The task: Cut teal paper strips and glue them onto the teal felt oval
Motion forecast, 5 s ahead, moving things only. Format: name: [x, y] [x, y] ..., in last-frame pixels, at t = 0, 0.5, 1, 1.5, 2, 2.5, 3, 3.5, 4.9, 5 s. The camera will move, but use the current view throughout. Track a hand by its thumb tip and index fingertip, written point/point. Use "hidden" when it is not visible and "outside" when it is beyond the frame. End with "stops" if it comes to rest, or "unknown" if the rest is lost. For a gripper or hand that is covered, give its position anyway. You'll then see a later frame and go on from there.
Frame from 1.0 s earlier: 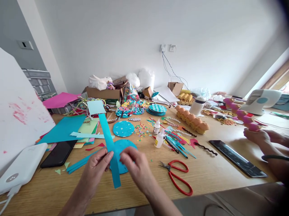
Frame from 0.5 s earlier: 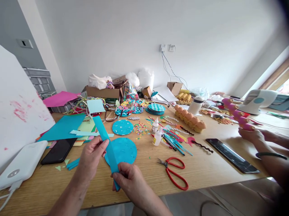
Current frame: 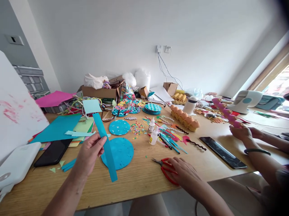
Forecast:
wide teal paper strip: [106, 146] [106, 141] [113, 142] [106, 138] [115, 145] [118, 145] [118, 147] [118, 148] [120, 153] [120, 153]
red-handled scissors: [166, 169] [161, 169] [130, 161] [134, 160] [132, 175] [133, 174] [131, 175] stops
left hand: [108, 138]/[105, 143] [107, 136]/[105, 140] [113, 136]/[112, 141] [110, 139]/[109, 142] [117, 143]/[118, 144] [120, 144]/[120, 147] [120, 144]/[121, 147] [120, 145]/[122, 146] [123, 149]/[125, 150] [123, 149]/[125, 151]
right hand: [170, 170]/[167, 166] [154, 168]/[157, 171] [118, 163]/[127, 159] [124, 151]/[128, 159] [121, 161]/[123, 173] [121, 160]/[122, 171] [122, 161]/[122, 171] [122, 160]/[124, 172] [122, 157]/[121, 169] [122, 158]/[123, 170]

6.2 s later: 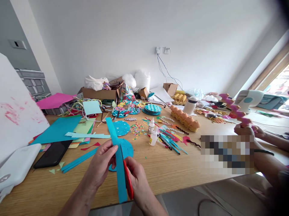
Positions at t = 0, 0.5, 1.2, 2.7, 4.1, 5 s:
wide teal paper strip: [118, 156] [120, 158] [120, 159] [118, 163] [115, 153] [119, 157]
red-handled scissors: [127, 173] [128, 175] [128, 175] [134, 165] [128, 176] [128, 178]
left hand: [121, 145]/[119, 151] [122, 147]/[121, 153] [122, 148]/[121, 153] [111, 152]/[122, 149] [120, 149]/[120, 150] [123, 150]/[124, 151]
right hand: [120, 160]/[122, 172] [122, 160]/[121, 173] [121, 162]/[120, 174] [121, 169]/[126, 162] [121, 165]/[124, 176] [122, 164]/[118, 177]

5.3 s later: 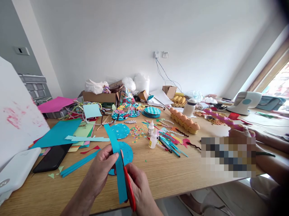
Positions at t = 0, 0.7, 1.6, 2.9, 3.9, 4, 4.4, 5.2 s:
wide teal paper strip: [119, 160] [120, 164] [119, 159] [109, 148] [105, 146] [104, 145] [107, 148] [101, 150]
red-handled scissors: [128, 181] [129, 182] [132, 170] [138, 162] [135, 160] [138, 156] [143, 162] [158, 164]
left hand: [122, 153]/[124, 154] [123, 158]/[123, 161] [123, 156]/[122, 160] [106, 141]/[104, 149] [112, 145]/[108, 155] [110, 145]/[107, 156] [98, 139]/[95, 146] [96, 138]/[89, 143]
right hand: [122, 168]/[120, 180] [121, 169]/[120, 181] [123, 177]/[127, 167] [129, 166]/[132, 159] [126, 162]/[131, 158] [127, 160]/[133, 154] [132, 167]/[138, 160] [158, 165]/[157, 164]

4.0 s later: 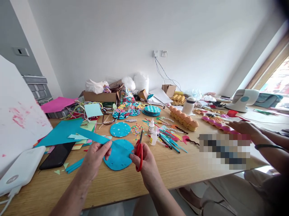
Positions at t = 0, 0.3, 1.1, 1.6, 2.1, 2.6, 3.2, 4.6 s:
wide teal paper strip: [107, 142] [110, 145] [105, 146] [123, 153] [116, 149] [119, 159] [124, 157] [124, 149]
red-handled scissors: [140, 151] [144, 156] [159, 159] [143, 159] [136, 163] [140, 173] [141, 163] [137, 147]
left hand: [113, 141]/[110, 152] [102, 136]/[98, 143] [100, 134]/[93, 140] [120, 140]/[117, 144] [113, 137]/[114, 141] [113, 137]/[99, 122] [112, 138]/[116, 135] [112, 142]/[112, 141]
right hand: [129, 155]/[135, 149] [135, 161]/[139, 156] [159, 160]/[158, 160] [132, 168]/[136, 161] [130, 171]/[129, 165] [131, 185]/[132, 176] [134, 174]/[133, 165] [134, 157]/[132, 152]

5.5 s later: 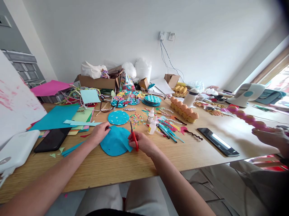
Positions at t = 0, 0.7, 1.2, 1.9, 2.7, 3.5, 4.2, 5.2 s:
wide teal paper strip: [121, 138] [121, 139] [144, 140] [135, 148] [119, 144] [120, 142] [120, 143] [122, 148]
red-handled scissors: [134, 136] [135, 137] [157, 145] [152, 149] [138, 143] [137, 140] [138, 142] [138, 147]
left hand: [109, 129]/[110, 129] [107, 132]/[107, 132] [109, 129]/[112, 128] [118, 134]/[122, 134] [102, 134]/[103, 134] [103, 135]/[103, 136] [103, 136]/[104, 137] [103, 139]/[106, 141]
right hand: [130, 146]/[129, 140] [131, 146]/[130, 140] [150, 150]/[152, 146] [141, 155]/[142, 149] [131, 149]/[131, 145] [131, 147]/[132, 144] [131, 148]/[132, 144] [136, 152]/[135, 150]

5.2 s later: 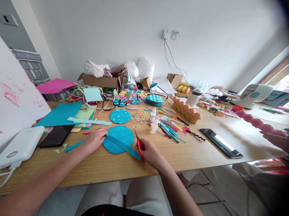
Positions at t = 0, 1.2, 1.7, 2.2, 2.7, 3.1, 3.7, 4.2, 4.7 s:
red-handled scissors: [139, 146] [157, 151] [171, 145] stops
left hand: [105, 137]/[108, 138] [106, 138]/[110, 138] [105, 135]/[110, 133] [106, 133]/[110, 133] [124, 128]/[126, 126] [125, 126]/[125, 128] [123, 127]/[125, 128] [125, 126]/[124, 129] [124, 124]/[124, 126]
right hand: [137, 150]/[136, 149] [157, 150]/[160, 154] [174, 146]/[176, 148] unknown

